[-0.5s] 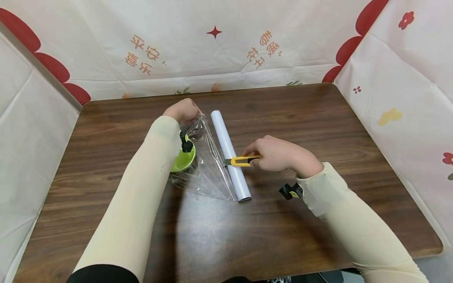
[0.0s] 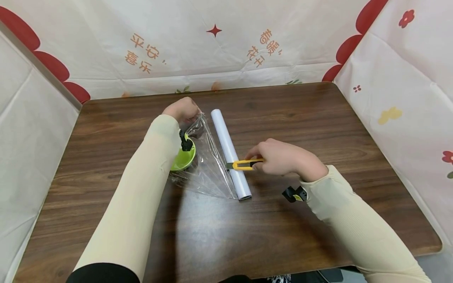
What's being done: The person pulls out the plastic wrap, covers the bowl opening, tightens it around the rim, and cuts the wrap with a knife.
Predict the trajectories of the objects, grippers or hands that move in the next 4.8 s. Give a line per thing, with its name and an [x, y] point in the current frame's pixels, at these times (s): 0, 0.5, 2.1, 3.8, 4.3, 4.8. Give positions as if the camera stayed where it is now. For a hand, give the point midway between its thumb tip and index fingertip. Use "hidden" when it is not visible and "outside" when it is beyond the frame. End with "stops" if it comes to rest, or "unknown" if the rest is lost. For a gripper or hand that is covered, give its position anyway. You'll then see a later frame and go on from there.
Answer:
yellow utility knife: [246, 165] [248, 169] [255, 185] [254, 192] [257, 197] [254, 171]
right hand: [257, 164] [260, 169] [266, 183] [265, 191] [267, 195] [266, 175]

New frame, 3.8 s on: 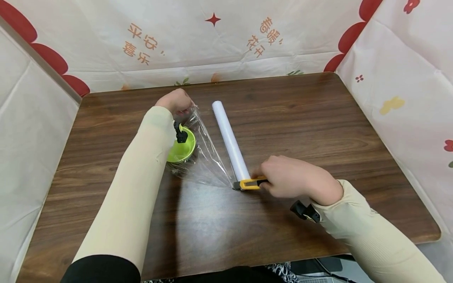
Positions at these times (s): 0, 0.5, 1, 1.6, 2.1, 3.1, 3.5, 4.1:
yellow utility knife: [254, 184] [257, 189] [255, 162] [257, 97] [259, 88] [270, 89] [268, 104] [266, 124]
right hand: [264, 183] [266, 187] [265, 166] [269, 104] [271, 96] [277, 96] [279, 107] [277, 123]

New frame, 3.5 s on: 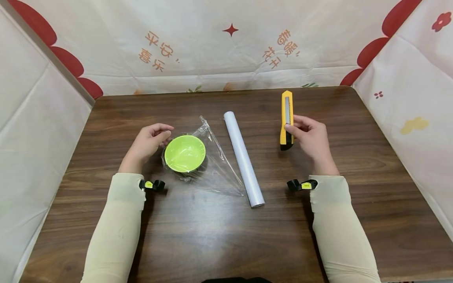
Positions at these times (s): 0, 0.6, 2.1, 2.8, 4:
yellow utility knife: [287, 119] [281, 138] [283, 140] [277, 139] [277, 139]
white roll of plastic wrap: [243, 158] [243, 158] [243, 158] [242, 157] [271, 146]
left hand: [179, 130] [183, 139] stops
right hand: [295, 121] [291, 136] [297, 138] [252, 149] [279, 142]

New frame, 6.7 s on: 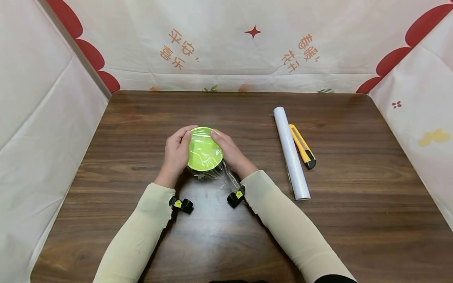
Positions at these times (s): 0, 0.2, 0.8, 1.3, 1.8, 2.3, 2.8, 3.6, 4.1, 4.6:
green bowl: [204, 149] [206, 149] [210, 149] [219, 131] [228, 142] [238, 145] [239, 128] [235, 136] [239, 129] [245, 128]
clear plastic wrap sheet: [209, 156] [209, 155] [214, 154] [221, 138] [230, 148] [239, 150] [239, 129] [236, 137] [239, 129] [245, 128]
left hand: [201, 129] [205, 127] [209, 127] [214, 114] [227, 117] [231, 124] [227, 119] [225, 115] [225, 113] [232, 119]
right hand: [215, 131] [220, 131] [227, 121] [233, 116] [252, 127] [256, 125] [255, 117] [263, 116] [268, 111] [272, 109]

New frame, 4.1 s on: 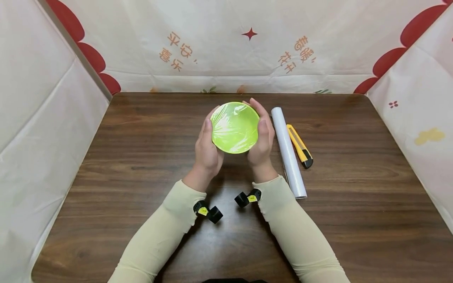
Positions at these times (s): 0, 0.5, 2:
green bowl: [235, 127] [241, 127] [232, 142]
clear plastic wrap sheet: [235, 127] [241, 127] [232, 141]
left hand: [221, 112] [228, 119] [224, 138]
right hand: [263, 110] [267, 108] [253, 129]

